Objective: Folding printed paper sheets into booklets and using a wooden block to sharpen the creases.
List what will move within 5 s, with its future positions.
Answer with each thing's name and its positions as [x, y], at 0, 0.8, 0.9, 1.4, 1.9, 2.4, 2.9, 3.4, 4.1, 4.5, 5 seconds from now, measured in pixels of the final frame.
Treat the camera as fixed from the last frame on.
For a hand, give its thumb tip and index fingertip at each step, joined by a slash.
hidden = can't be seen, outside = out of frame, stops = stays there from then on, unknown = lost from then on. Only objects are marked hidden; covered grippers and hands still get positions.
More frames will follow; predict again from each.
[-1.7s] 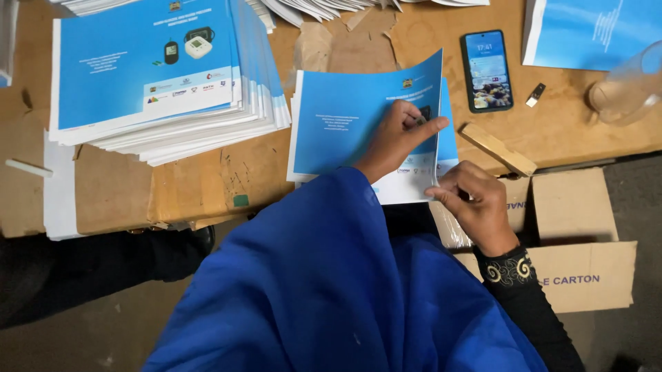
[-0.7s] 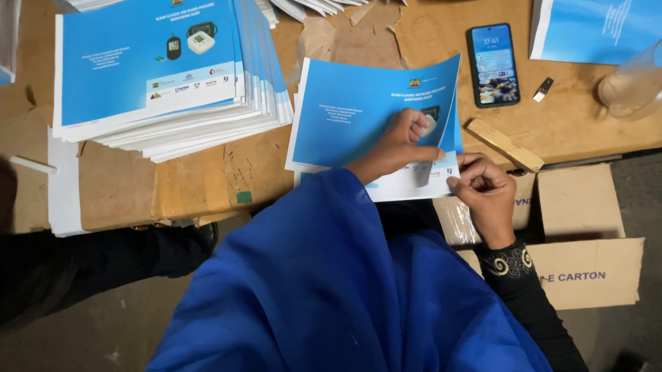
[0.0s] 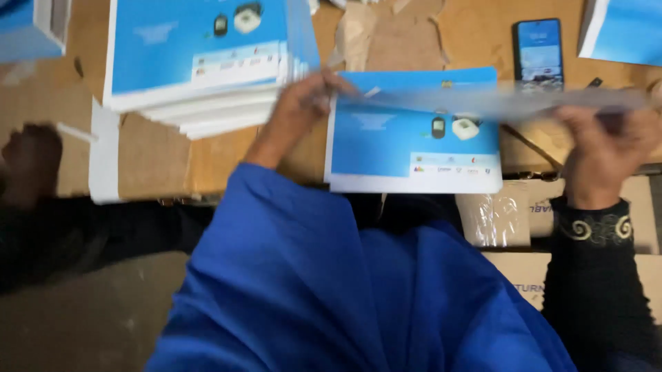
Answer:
blue printed booklet sheets: [486, 101] [405, 88] [391, 91] [416, 165] [416, 174] [397, 171] [404, 146] [383, 150] stops
wooden block: [533, 147] [533, 147] [533, 147] [533, 147] [533, 147] [533, 147] [533, 147] [533, 147] [527, 143] [434, 166] [403, 92]
left hand: [333, 98]/[349, 91] [404, 168]/[395, 132] [376, 146]/[368, 130] [343, 128]/[355, 85] [400, 188]/[394, 165] [388, 170]/[383, 162] [349, 117]/[350, 116] [344, 106]/[350, 105] [397, 154]/[372, 108] stops
right hand: [559, 101]/[577, 102] [388, 183]/[399, 137] [389, 190]/[381, 147] [435, 171]/[438, 146] [433, 177]/[437, 153] [419, 178]/[426, 175] [431, 125]/[439, 114] [375, 156]/[389, 108] [514, 153]/[532, 141] [439, 179]/[429, 158] [401, 96]/[391, 80]

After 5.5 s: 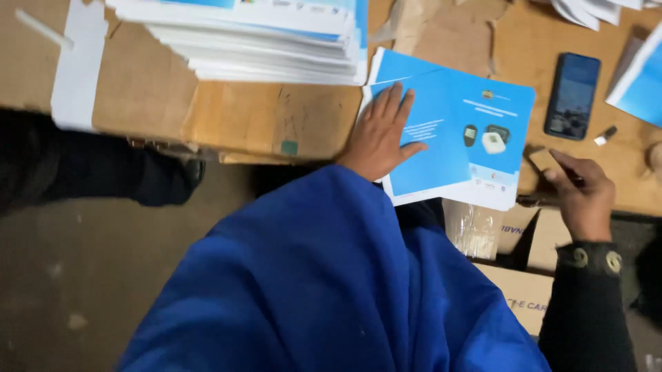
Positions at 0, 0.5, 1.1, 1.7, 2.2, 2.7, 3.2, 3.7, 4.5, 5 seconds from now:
blue printed booklet sheets: [419, 134] [426, 139] outside outside hidden hidden hidden hidden hidden hidden
small bunch of folded blue booklets: [595, 10] [595, 10] [595, 10] outside outside outside hidden hidden hidden hidden
left hand: [426, 149]/[410, 92] [427, 146]/[415, 86] [427, 152]/[417, 85] [423, 141]/[417, 87] [420, 142]/[414, 91] [421, 141]/[415, 94] [416, 138]/[414, 99] [415, 134]/[414, 99] stops
right hand: [545, 171]/[557, 152] [445, 168]/[455, 152] outside outside outside outside outside outside outside outside

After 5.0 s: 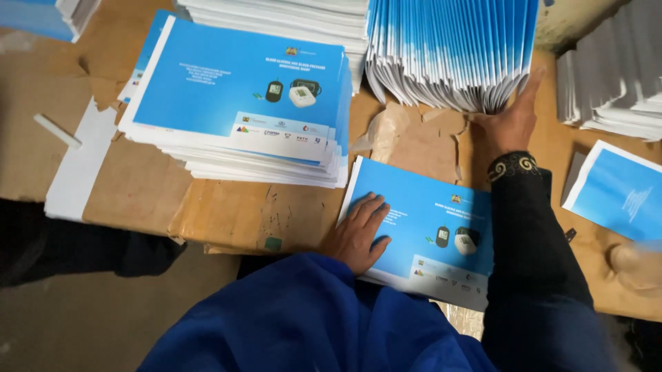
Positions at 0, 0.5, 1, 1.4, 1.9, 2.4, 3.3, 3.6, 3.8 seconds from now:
blue printed booklet sheets: [417, 229] [417, 229] [417, 229] [417, 229] [417, 229] [424, 232] [420, 230] [453, 237] [516, 242]
long row of folded blue booklets: [450, 52] [449, 119] stops
left hand: [388, 237]/[388, 207] [389, 237]/[388, 207] [389, 239]/[393, 214] [445, 278]/[455, 256] [472, 259]/[482, 246] [489, 251]/[471, 227] [489, 235]/[465, 209] [425, 249]/[427, 239] [406, 241]/[406, 210]
right hand: [475, 116]/[547, 65] [498, 126]/[576, 75] [469, 302]/[491, 283] [474, 305]/[497, 296] [482, 299]/[502, 296] [483, 304]/[495, 308] [502, 272]/[514, 247] [530, 290]/[509, 268] [572, 259]/[598, 274]

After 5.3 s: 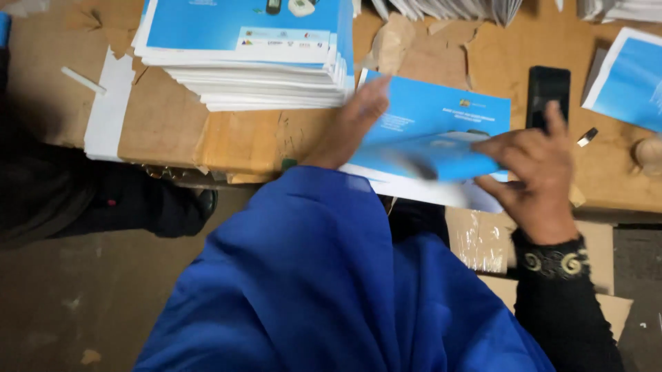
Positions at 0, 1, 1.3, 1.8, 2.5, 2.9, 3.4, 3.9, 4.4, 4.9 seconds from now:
blue printed booklet sheets: [440, 157] [450, 181] [449, 168] [445, 138] [412, 139] [415, 141] [415, 139] [418, 139] [417, 142] [577, 35]
wooden block: [575, 194] [575, 194] [575, 194] [575, 194] [575, 194] [546, 160] [470, 154] [452, 122] [530, 159] [543, 164]
left hand: [385, 100]/[388, 76] [439, 151]/[428, 151] [424, 148]/[420, 124] [391, 100]/[397, 93] [415, 135]/[389, 114] [423, 145]/[405, 101] [423, 146]/[403, 98] [421, 149]/[401, 101] [422, 150]/[402, 103] [421, 149]/[396, 90]
right hand: [468, 170]/[474, 148] [444, 183]/[462, 157] [471, 167]/[487, 170] [468, 118]/[479, 109] [425, 140]/[429, 108] [541, 167]/[559, 159] [478, 150]/[466, 140] [453, 119]/[445, 113] [515, 144]/[518, 138] [617, 95]/[627, 122]

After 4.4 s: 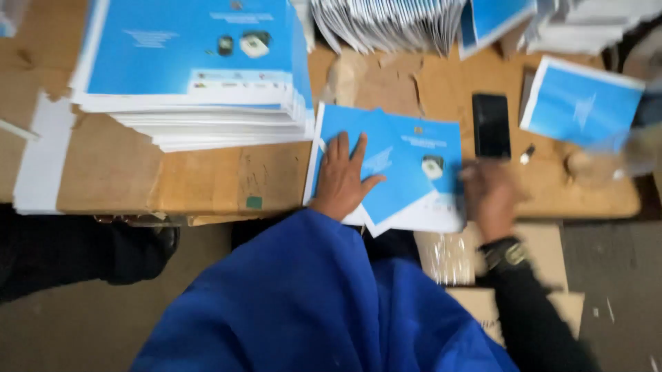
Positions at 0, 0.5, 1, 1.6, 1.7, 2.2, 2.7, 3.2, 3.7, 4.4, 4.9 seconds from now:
blue printed booklet sheets: [380, 170] [508, 79] outside hidden hidden hidden hidden hidden hidden hidden hidden
blue printed booklet sheets: [424, 165] [424, 165] [424, 165] [424, 165] [424, 165] [424, 165] [429, 169] [429, 166] [438, 161] [431, 164] [431, 167]
wooden block: [481, 181] [503, 188] stops
left hand: [385, 180]/[362, 136] [384, 179]/[356, 126] [383, 176]/[360, 124] [378, 173]/[364, 131] [377, 176]/[372, 145] [416, 204]/[422, 177] [367, 196]/[340, 149] [437, 174]/[436, 173] [462, 168]/[439, 162] [457, 168]/[441, 163] [450, 166]/[444, 161]
right hand: [467, 170]/[469, 164] [546, 131]/[557, 154] [559, 5]/[562, 13] [454, 189]/[466, 156] [455, 217]/[465, 184] [441, 232]/[467, 205] [446, 222]/[469, 208] [454, 218]/[472, 220] [441, 216]/[455, 221] [447, 215]/[458, 223] [462, 171]/[464, 147]

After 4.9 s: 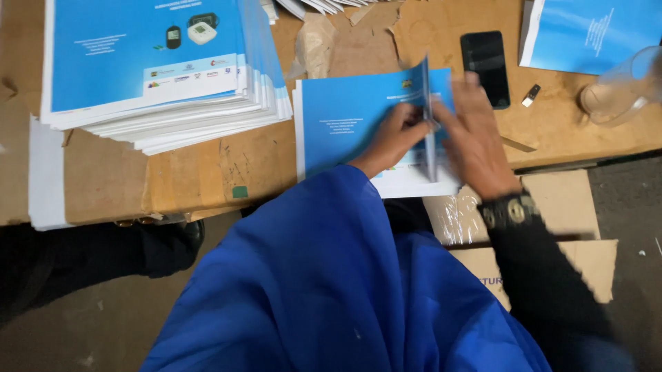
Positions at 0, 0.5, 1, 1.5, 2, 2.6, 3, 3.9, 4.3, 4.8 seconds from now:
blue printed booklet sheets: [372, 134] [432, 101] [417, 111] [351, 106] [370, 158] [388, 176] [375, 183] [351, 143] stops
wooden block: [512, 143] [512, 143] [512, 143] [512, 143] [512, 143] [512, 143] [512, 143] [512, 143] [512, 143] [474, 134]
left hand: [436, 122]/[431, 116] [294, 114]/[280, 80] [316, 130]/[309, 110] [353, 159]/[337, 135] [291, 120]/[299, 83] [356, 180]/[348, 173] [356, 174]/[345, 162] [312, 103]/[311, 109] [367, 151]/[341, 112] [366, 151]/[340, 109]
right hand: [440, 127]/[436, 100] [497, 95]/[524, 96] [450, 142]/[470, 123] [355, 191]/[344, 137] [392, 174]/[395, 141] [387, 183]/[398, 155] [388, 182]/[400, 181] [344, 155]/[350, 112] [401, 132]/[395, 102] [455, 142]/[464, 126]

